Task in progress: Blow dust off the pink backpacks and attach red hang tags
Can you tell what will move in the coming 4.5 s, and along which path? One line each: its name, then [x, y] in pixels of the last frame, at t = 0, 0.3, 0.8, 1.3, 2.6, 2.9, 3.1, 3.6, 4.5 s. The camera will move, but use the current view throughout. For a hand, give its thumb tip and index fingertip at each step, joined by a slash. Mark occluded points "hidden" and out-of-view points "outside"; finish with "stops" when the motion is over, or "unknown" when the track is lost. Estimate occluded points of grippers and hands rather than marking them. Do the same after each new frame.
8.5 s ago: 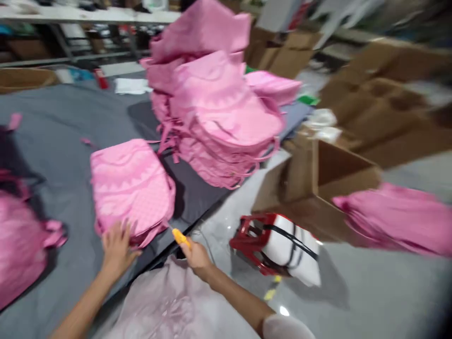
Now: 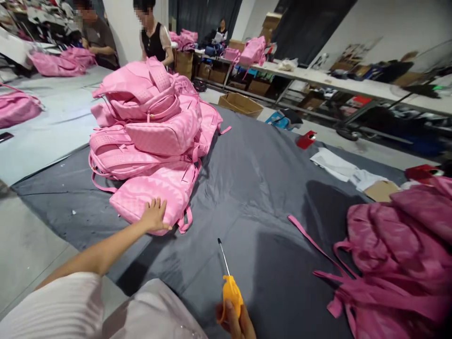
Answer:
yellow air blow gun: hidden [233, 288] outside outside [234, 229] [224, 222] [210, 273] [267, 256] hidden
pink patterned backpack: [157, 195] [162, 213] [196, 264] [231, 284] [211, 238] [210, 237] [212, 236] [208, 245] [215, 242]
left hand: [170, 227]/[166, 199] [169, 277]/[179, 237] [185, 290]/[188, 286] [253, 199]/[245, 180] [165, 238]/[176, 247] [166, 239]/[178, 248] [166, 240]/[178, 250] [199, 264]/[200, 246] [204, 268]/[209, 269]

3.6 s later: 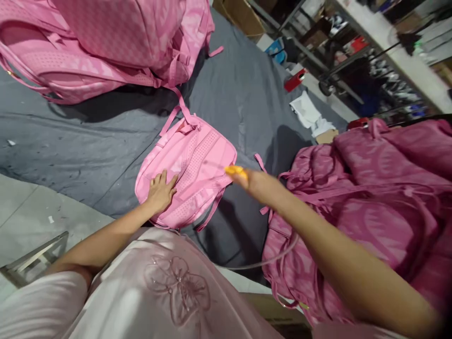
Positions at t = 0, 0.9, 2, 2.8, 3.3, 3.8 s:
yellow air blow gun: [237, 172] hidden [206, 239] [198, 225] [198, 236] [201, 232]
pink patterned backpack: [186, 172] [192, 170] [193, 166] [191, 165] stops
left hand: [177, 188]/[178, 174] [181, 190]/[186, 191] [146, 168]/[155, 175] [156, 164]/[173, 181] [155, 163]/[173, 176] [153, 161]/[173, 180]

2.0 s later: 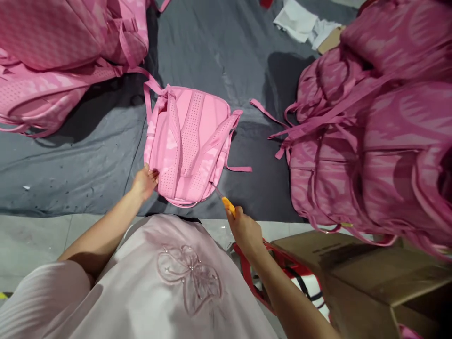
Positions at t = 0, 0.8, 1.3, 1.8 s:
yellow air blow gun: [229, 206] [218, 197] [220, 206] [222, 202]
left hand: [147, 165]/[157, 168] [153, 157]/[177, 166] [152, 156]/[175, 162] [149, 155]/[176, 165]
right hand: [227, 213]/[233, 217] [215, 199]/[218, 205] [225, 199]/[216, 212] [219, 203]/[218, 209]

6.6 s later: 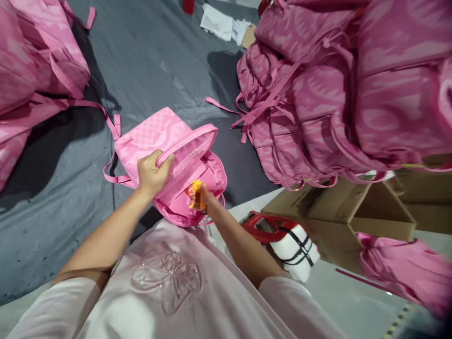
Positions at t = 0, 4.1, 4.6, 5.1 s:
pink patterned backpack: [172, 165] [236, 127] stops
pink patterned backpack: hidden outside hidden [138, 199]
left hand: [174, 154]/[159, 169] outside unknown

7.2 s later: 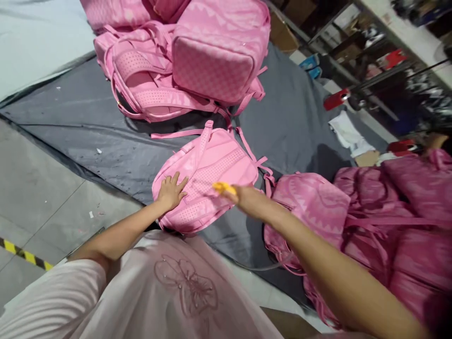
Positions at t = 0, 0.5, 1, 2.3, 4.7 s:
yellow air blow gun: [225, 190] [298, 204] [299, 213] [203, 235] hidden
pink patterned backpack: [205, 179] [207, 175] [212, 178] [214, 180] [216, 186]
left hand: [184, 190]/[187, 175] [203, 211]/[207, 199] [213, 207]/[213, 196] [183, 169]/[192, 181] [201, 227]/[217, 214]
right hand: [226, 186]/[233, 191] [277, 211]/[282, 216] [288, 222]/[287, 225] [199, 237]/[200, 241] unknown

